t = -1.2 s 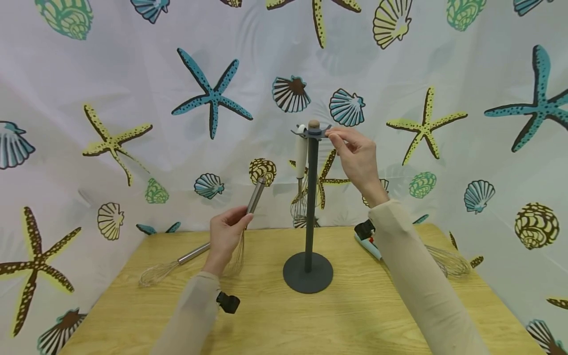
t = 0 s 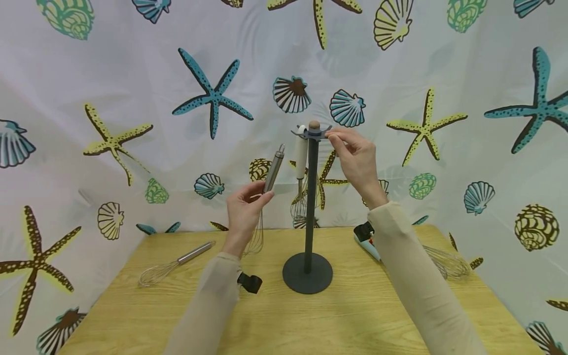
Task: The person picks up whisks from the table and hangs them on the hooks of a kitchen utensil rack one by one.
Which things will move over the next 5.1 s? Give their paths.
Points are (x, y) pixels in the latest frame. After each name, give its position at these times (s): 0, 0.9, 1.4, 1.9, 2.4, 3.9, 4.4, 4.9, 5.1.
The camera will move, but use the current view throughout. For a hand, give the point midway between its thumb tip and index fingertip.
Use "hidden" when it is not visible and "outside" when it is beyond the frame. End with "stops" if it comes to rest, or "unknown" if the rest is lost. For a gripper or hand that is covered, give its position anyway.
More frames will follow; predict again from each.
large steel whisk: (264, 197) (275, 182) (281, 187) (288, 189) (296, 188) stops
left hand: (257, 187) (266, 174) (272, 179) (277, 179) (283, 179) (259, 205) (238, 220) (221, 225) (208, 230)

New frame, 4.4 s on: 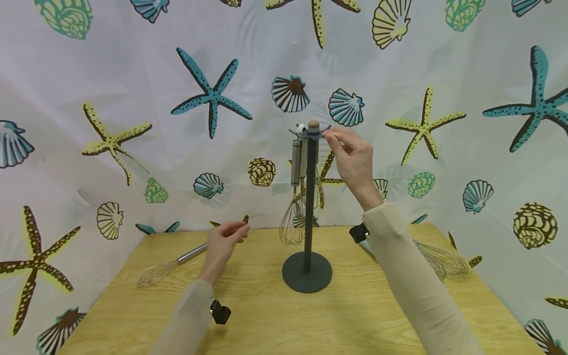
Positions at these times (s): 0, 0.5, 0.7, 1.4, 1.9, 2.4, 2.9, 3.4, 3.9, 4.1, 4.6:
small steel whisk: (177, 261) (177, 261) (177, 261) (177, 261) (182, 260) (183, 265) (184, 266) (186, 265) (196, 253) (203, 247) (225, 232)
left hand: (237, 219) (220, 225) (207, 230) (190, 239) (186, 245) (190, 251) (192, 254) (194, 254) (203, 241) (209, 234) (224, 221)

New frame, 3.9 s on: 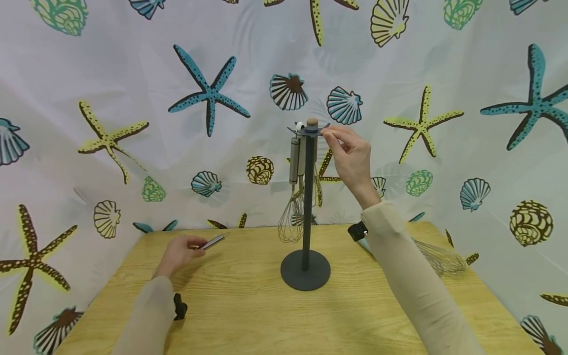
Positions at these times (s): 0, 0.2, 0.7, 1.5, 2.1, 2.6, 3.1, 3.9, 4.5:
small steel whisk: (193, 251) (200, 246) (222, 230) (242, 208) (255, 202) (263, 194) (268, 187) (279, 180) (286, 178)
left hand: (201, 239) (207, 233) (222, 219) (239, 197) (251, 191) (257, 184) (261, 178) (269, 169) (277, 167)

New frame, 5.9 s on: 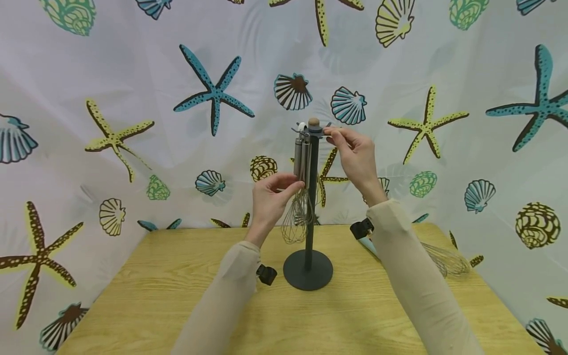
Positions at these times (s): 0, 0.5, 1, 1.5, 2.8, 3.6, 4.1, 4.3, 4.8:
whisk with light blue handle: (373, 250) (373, 250) (373, 250) (373, 250) (373, 250) (379, 259) (376, 259) (372, 260) (371, 263)
left hand: (284, 180) (277, 172) (276, 170) (273, 162) (275, 134) (283, 137) stops
right hand: (309, 136) (310, 137) (317, 141) (321, 164) (341, 220) (355, 243) (354, 248) stops

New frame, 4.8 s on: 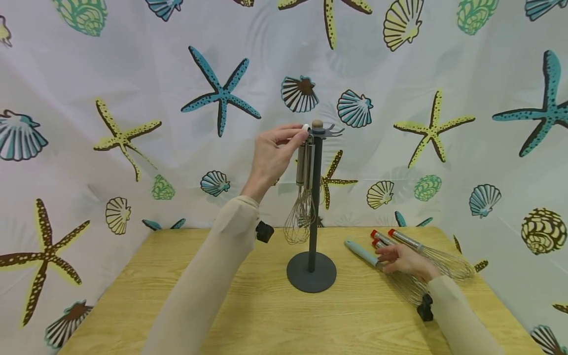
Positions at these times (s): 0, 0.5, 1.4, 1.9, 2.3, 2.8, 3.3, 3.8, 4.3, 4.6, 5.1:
whisk with light blue handle: (379, 265) (380, 256) (374, 236) (365, 228) (360, 221) (351, 213) (344, 206) (336, 198) (332, 196) (328, 197) (323, 197)
right hand: (354, 251) (353, 243) (348, 225) (341, 216) (337, 208) (328, 202) (321, 196) (315, 190) (312, 190) (309, 190) (303, 190)

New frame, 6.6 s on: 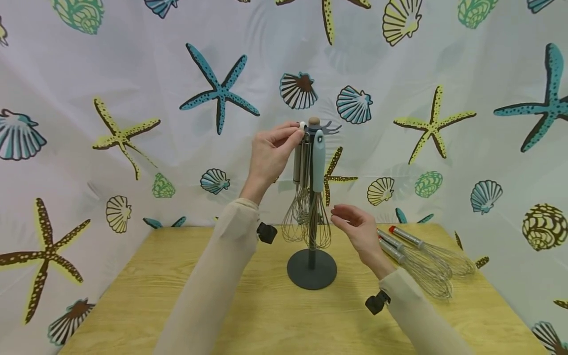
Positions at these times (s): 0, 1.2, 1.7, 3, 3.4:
steel whisk with red tip: (400, 259) (400, 259) (400, 259) (389, 266) (387, 267)
right hand: (312, 209) (351, 223) (357, 231) (360, 249) (358, 249)

